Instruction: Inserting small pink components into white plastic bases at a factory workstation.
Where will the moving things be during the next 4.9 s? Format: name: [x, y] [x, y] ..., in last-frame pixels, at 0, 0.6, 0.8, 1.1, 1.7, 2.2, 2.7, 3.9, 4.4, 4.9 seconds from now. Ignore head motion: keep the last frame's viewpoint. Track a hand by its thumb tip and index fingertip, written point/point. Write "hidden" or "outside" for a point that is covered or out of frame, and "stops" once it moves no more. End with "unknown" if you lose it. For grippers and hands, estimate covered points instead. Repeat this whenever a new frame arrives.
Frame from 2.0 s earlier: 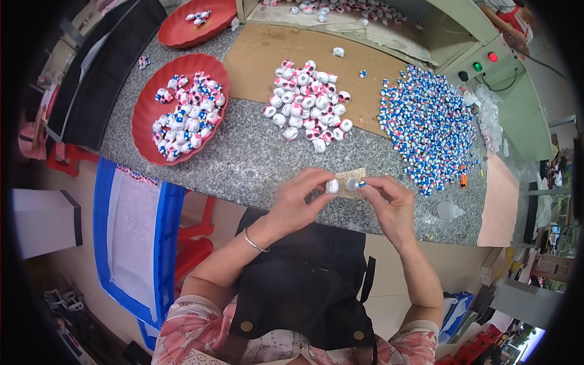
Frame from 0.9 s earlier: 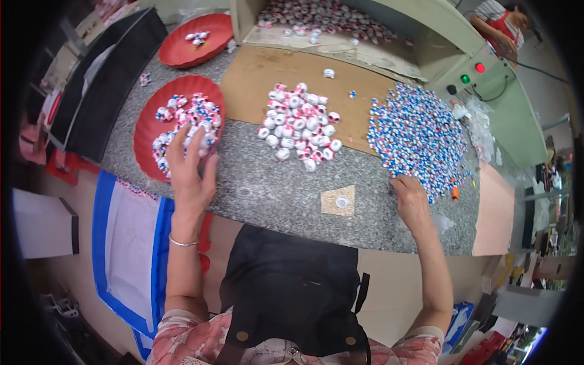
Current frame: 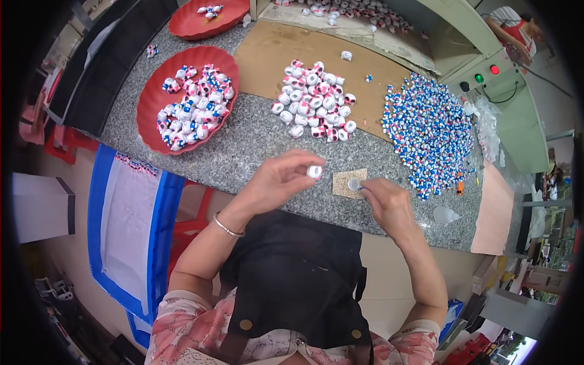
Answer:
white and pink toy head: [314, 172] [329, 185] [340, 195] [343, 212] [217, 121] hidden hidden hidden hidden hidden
small blue toy body: [360, 188] [359, 183] [353, 194] [351, 213] [224, 114] hidden hidden hidden hidden hidden
white and pink toy head: [332, 134] [332, 134] [332, 134] [332, 134] [332, 134] [330, 137] [328, 141] [347, 198] [346, 207] hidden
small blue toy body: hidden hidden hidden hidden [409, 179] [386, 186] [379, 194] [353, 198] [349, 207] hidden
left hand: [312, 182]/[321, 163] [326, 197]/[332, 179] [336, 203]/[344, 187] [342, 214]/[354, 210] [224, 129]/[226, 113] [330, 144]/[333, 136] [323, 151]/[334, 136] [338, 204]/[347, 187] [339, 207]/[351, 203] [195, 125]/[190, 100]
right hand: [367, 191]/[366, 186] [362, 188]/[362, 182] [357, 197]/[353, 191] [354, 214]/[353, 208] [409, 182]/[411, 175] [385, 191]/[386, 179] [380, 196]/[381, 190] [357, 201]/[354, 198] [349, 212]/[348, 204] [416, 186]/[412, 179]

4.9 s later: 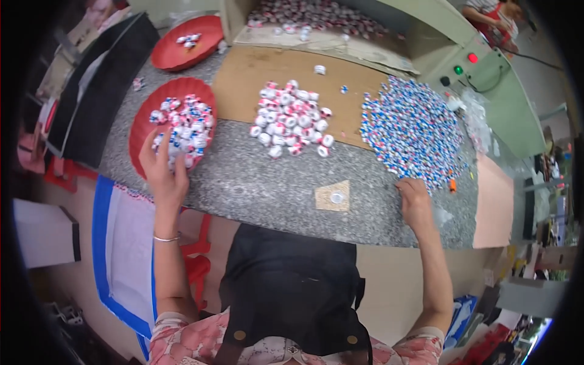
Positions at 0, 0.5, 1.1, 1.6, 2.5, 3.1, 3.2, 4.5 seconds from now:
white and pink toy head: [296, 149] [293, 171] [290, 201] [289, 205] [325, 219] [211, 161] hidden hidden
small blue toy body: hidden [372, 208] [347, 202] [344, 208] [335, 219] [215, 154] hidden hidden
white and pink toy head: [275, 151] [275, 151] [275, 151] [275, 151] [275, 151] [275, 151] [275, 151] [288, 198]
left hand: [182, 154]/[175, 131] [301, 158]/[299, 152] [289, 208]/[298, 194] [285, 211]/[294, 191] [326, 224]/[336, 211] [213, 166]/[214, 150] [186, 157]/[182, 135] [287, 210]/[295, 188]
right hand: [405, 191]/[400, 184] [375, 213]/[371, 205] [354, 207]/[352, 200] [350, 201]/[345, 198] [339, 221]/[337, 215] [386, 199]/[385, 190] [401, 194]/[398, 185] [359, 205]/[358, 197]

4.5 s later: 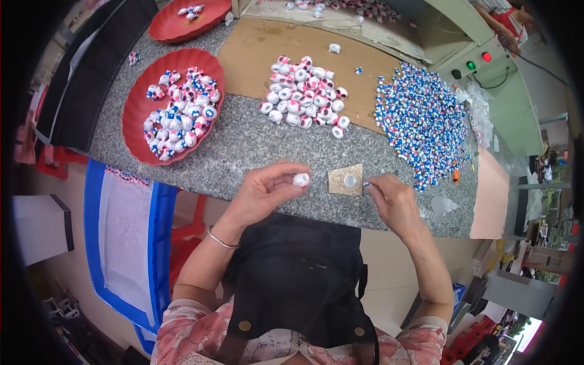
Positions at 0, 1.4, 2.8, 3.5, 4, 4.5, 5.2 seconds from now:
white and pink toy head: [301, 180] [338, 210] hidden hidden hidden hidden hidden
small blue toy body: [367, 184] [343, 210] hidden hidden hidden hidden hidden
white and pink toy head: [338, 132] [338, 132] [330, 137] [311, 183] [342, 196] [334, 209] hidden
small blue toy body: hidden hidden [374, 189] [356, 180] [353, 195] [341, 209] hidden
left hand: [299, 192]/[308, 169] [335, 210]/[347, 204] [326, 144]/[333, 136] [309, 195]/[313, 173] [337, 203]/[346, 185] [333, 209]/[345, 205] [230, 123]/[229, 105]
right hand: [370, 190]/[370, 181] [345, 212]/[343, 204] [378, 190]/[376, 184] [361, 183]/[357, 177] [353, 199]/[350, 192] [344, 214]/[342, 202] [417, 188]/[414, 178]

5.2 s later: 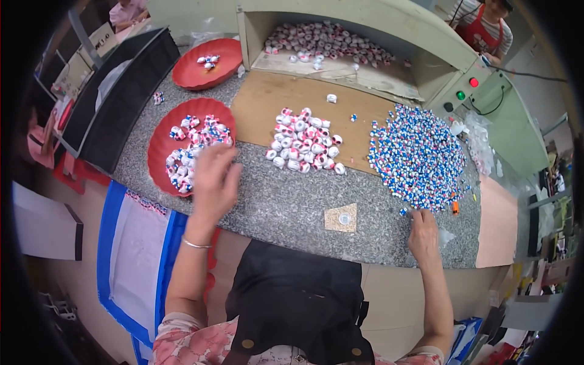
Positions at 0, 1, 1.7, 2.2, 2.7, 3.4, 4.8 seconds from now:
small blue toy body: hidden hidden [364, 227] [372, 229] [379, 231] [347, 217] hidden
white and pink toy head: [339, 168] [332, 164] [351, 177] stops
left hand: [237, 168]/[236, 152] [326, 187]/[337, 180] [304, 232]/[312, 216] [307, 233]/[315, 217] [305, 236]/[311, 217] [313, 229]/[316, 212] [228, 161]/[224, 141]
right hand: [414, 224]/[411, 215] [373, 241]/[366, 230] [371, 233]/[368, 224] [381, 230]/[377, 225] [381, 233]/[380, 227] [353, 221]/[349, 217] [401, 217]/[401, 209]

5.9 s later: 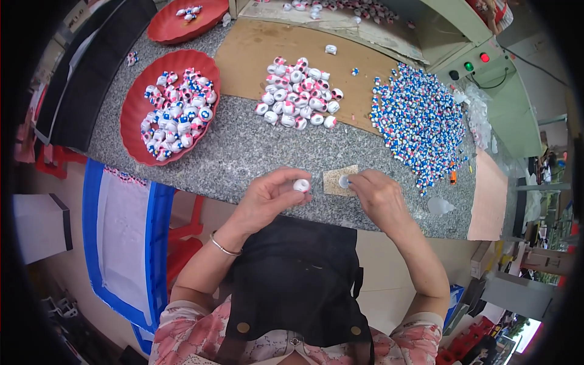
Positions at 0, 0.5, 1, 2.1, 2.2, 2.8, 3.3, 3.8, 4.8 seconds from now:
white and pink toy head: [301, 185] [317, 183] [339, 204] hidden hidden hidden hidden hidden hidden
small blue toy body: [349, 182] [350, 181] [347, 205] hidden hidden hidden hidden hidden hidden
white and pink toy head: [330, 121] [330, 121] [330, 121] [330, 121] [330, 121] [330, 121] [330, 121] [332, 106] [317, 184]
small blue toy body: hidden hidden hidden hidden [394, 155] [381, 189] [378, 188] [370, 186] [352, 180]
left hand: [301, 195]/[309, 176] [316, 192]/[320, 174] [338, 208]/[349, 198] [136, 244]/[140, 245] [106, 266]/[109, 267] [103, 281]/[104, 282] [165, 234]/[169, 235] [327, 124]/[330, 121] [317, 198]/[321, 179]
right hand: [355, 187]/[352, 180] [355, 184]/[354, 177] [349, 209]/[346, 203] [390, 154]/[392, 151] [396, 161]/[396, 153] [381, 194]/[381, 188] [378, 194]/[379, 189] [381, 193]/[381, 190] [355, 184]/[354, 178]

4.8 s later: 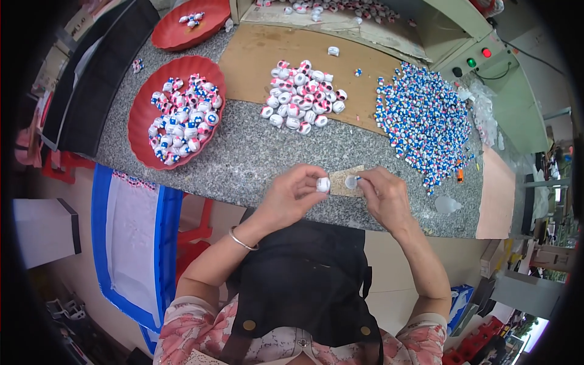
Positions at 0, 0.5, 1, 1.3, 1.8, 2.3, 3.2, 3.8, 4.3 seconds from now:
white and pink toy head: [323, 184] [348, 198] [325, 190] hidden hidden hidden hidden hidden hidden
small blue toy body: [359, 180] [357, 197] [334, 191] hidden hidden hidden hidden hidden hidden
white and pink toy head: [305, 128] [305, 128] [305, 128] [305, 128] [311, 133] [318, 138] [320, 183] [348, 197] [340, 202]
small blue toy body: hidden hidden hidden hidden [393, 143] [388, 181] [355, 179] [356, 194] [346, 203]
left hand: [324, 198]/[328, 179] [343, 201]/[353, 187] [329, 196]/[340, 185] [190, 129]/[189, 111] [302, 139]/[306, 129] [313, 145]/[321, 133] [321, 196]/[322, 175] [344, 205]/[354, 186] [339, 203]/[351, 200]
right hand: [362, 184]/[360, 178] [360, 201]/[359, 195] [348, 197]/[342, 186] [393, 144]/[395, 140] [396, 146]/[395, 142] [387, 185]/[388, 178] [360, 182]/[358, 177] [360, 197]/[354, 191] [346, 208]/[345, 199]

